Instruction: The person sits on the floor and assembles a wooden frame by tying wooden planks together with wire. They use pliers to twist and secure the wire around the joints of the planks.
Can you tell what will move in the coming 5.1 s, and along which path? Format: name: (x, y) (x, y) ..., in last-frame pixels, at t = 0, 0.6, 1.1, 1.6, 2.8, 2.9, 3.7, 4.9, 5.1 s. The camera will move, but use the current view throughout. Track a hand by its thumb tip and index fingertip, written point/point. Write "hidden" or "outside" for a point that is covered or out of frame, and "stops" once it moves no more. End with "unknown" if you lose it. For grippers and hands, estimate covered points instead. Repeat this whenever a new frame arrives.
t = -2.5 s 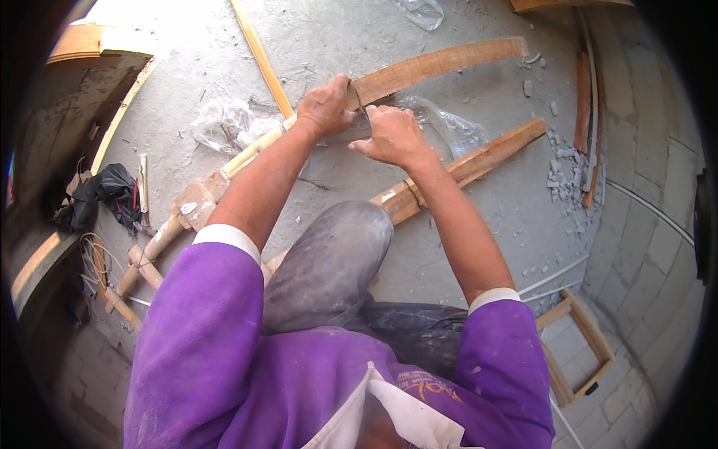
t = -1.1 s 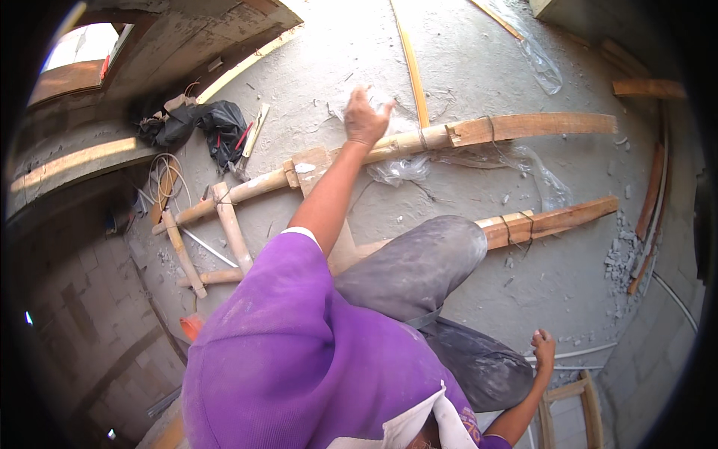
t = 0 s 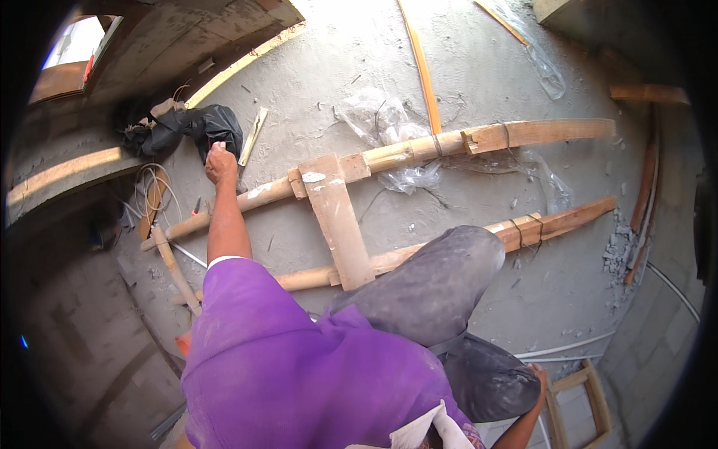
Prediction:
red-handled pliers: hidden (244, 122) (496, 221) (516, 229) (534, 215) (533, 212) (536, 190) (541, 185) (542, 184)
short wire tie: (506, 137) (506, 137) (506, 137) (506, 137) (487, 143) stops
left hand: (220, 145)/(217, 148) (164, 109)/(179, 103) (380, 106)/(435, 136) (462, 140)/(481, 174) (487, 146)/(486, 122) (486, 142)/(485, 122) (491, 145)/(488, 119) (493, 148)/(482, 124) (494, 148)/(482, 124)
right hand: (528, 365)/(526, 366) (521, 244)/(532, 219) (440, 169)/(427, 166) (472, 219)/(474, 187) (523, 208)/(516, 205) (521, 205)/(514, 203) (529, 199)/(518, 192) (540, 198)/(523, 184) (540, 196)/(523, 184)

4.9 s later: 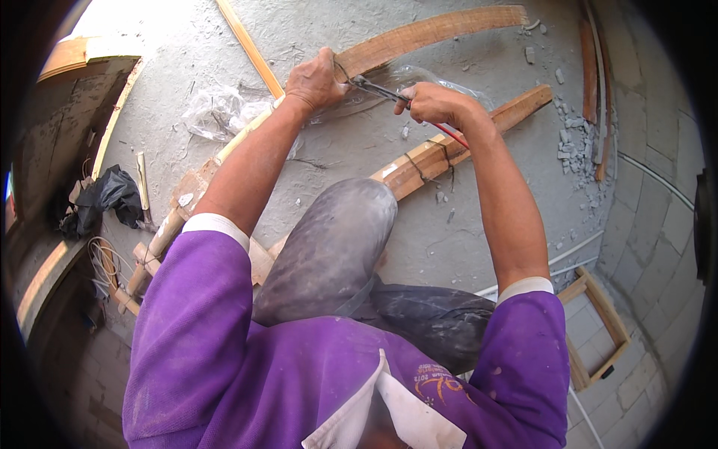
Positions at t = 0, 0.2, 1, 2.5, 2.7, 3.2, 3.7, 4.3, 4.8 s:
red-handled pliers: (406, 103) (408, 102) (410, 109) (429, 98) (419, 94) (409, 89) (410, 95) (404, 96) (386, 120)
left hand: (352, 83)/(328, 64) (353, 83)/(328, 64) (351, 81)/(328, 65) (342, 83)/(329, 67) (341, 83)/(330, 67) (340, 83)/(329, 66) stops
right hand: (424, 118)/(402, 109) (423, 116)/(401, 109) (419, 120)/(399, 115) (450, 106)/(434, 109) (440, 105)/(420, 103) (436, 99)/(413, 101) (431, 110)/(414, 108) (425, 106)/(404, 106) (398, 129)/(400, 120)

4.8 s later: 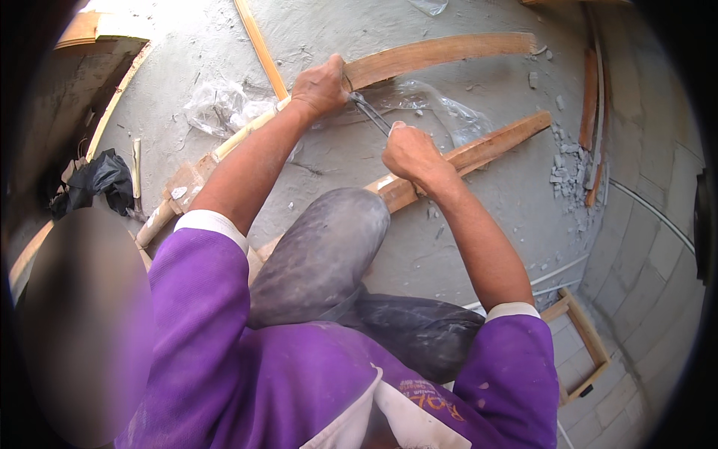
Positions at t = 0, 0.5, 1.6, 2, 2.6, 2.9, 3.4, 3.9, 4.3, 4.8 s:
red-handled pliers: (388, 132) (387, 136) (378, 160) (394, 142) (378, 164) (382, 158) (397, 150) (379, 155) (385, 154) (379, 159)
right hand: (399, 143)/(401, 133) (390, 150)/(393, 150) (368, 167)/(378, 147) (400, 160)/(415, 135) (368, 166)/(360, 174) (373, 173)/(374, 178) (396, 166)/(416, 139) (370, 164)/(380, 176) (375, 162)/(376, 169) (373, 168)/(370, 172)

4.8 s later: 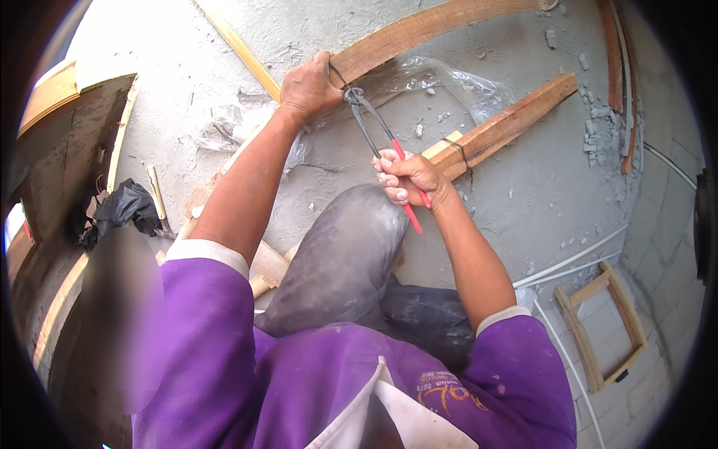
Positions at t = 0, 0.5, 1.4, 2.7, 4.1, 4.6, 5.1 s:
red-handled pliers: (388, 150) (389, 146) (406, 140) (412, 132) (381, 146) (382, 148) (389, 143)
right hand: (383, 162)/(381, 166) (379, 170)/(389, 153) (398, 154)/(412, 148) (418, 136)/(414, 101) (366, 153)/(370, 153) (371, 156)/(374, 141) (379, 151)/(380, 139)

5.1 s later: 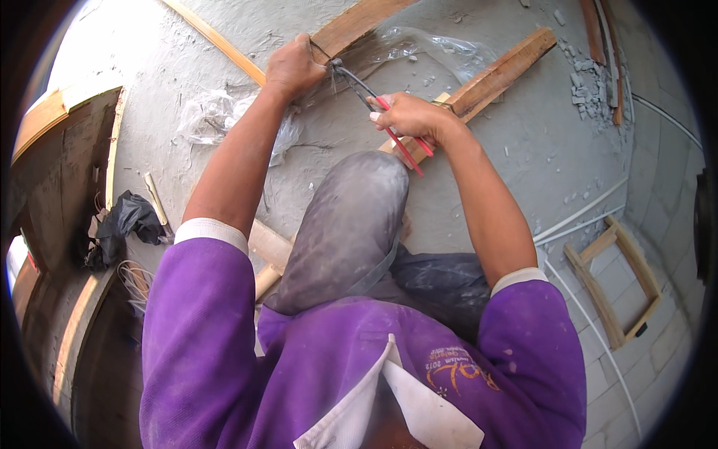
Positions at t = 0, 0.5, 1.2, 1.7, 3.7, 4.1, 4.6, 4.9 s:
red-handled pliers: (380, 112) (374, 116) (377, 117) (390, 117) (529, 91) (467, 219) (455, 223) (455, 223)
left hand: (328, 61)/(305, 50) (324, 62)/(306, 50) (325, 64)/(305, 49) (315, 58)/(298, 47) (316, 54)/(303, 43) (306, 83)/(277, 35) (231, 256)/(215, 254) (245, 297)/(230, 301)
right hand: (372, 121)/(371, 110) (368, 122)/(381, 134) (372, 130)/(376, 131) (388, 131)/(391, 138) (511, 82)/(520, 91) (460, 225)/(472, 222) (526, 172)/(533, 168) (535, 127)/(543, 114)

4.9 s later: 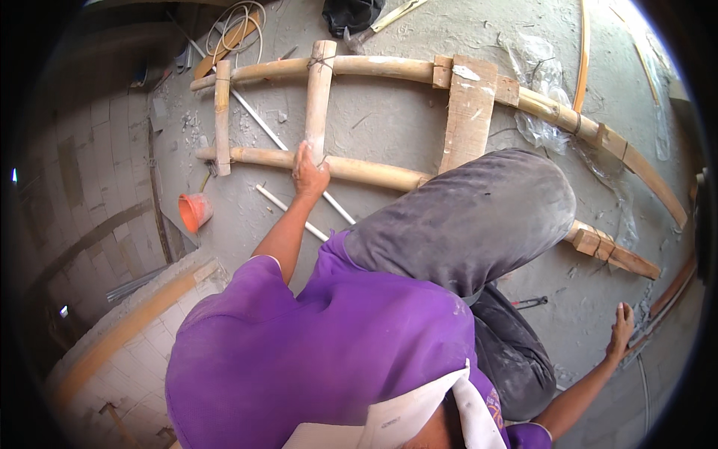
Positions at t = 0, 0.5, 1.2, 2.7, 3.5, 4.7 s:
coil of dark wire: hidden hidden hidden hidden (328, 335) (584, 409)
left hand: (323, 160)/(305, 145) (314, 148)/(287, 135) (331, 122)/(315, 124) (581, 124)/(578, 102) (562, 112)/(553, 103) (618, 393)/(622, 380)
right hand: (620, 306)/(622, 305) (620, 302)/(620, 301) (499, 382)/(496, 380) (367, 264)/(368, 264) (313, 352)/(313, 349) outside

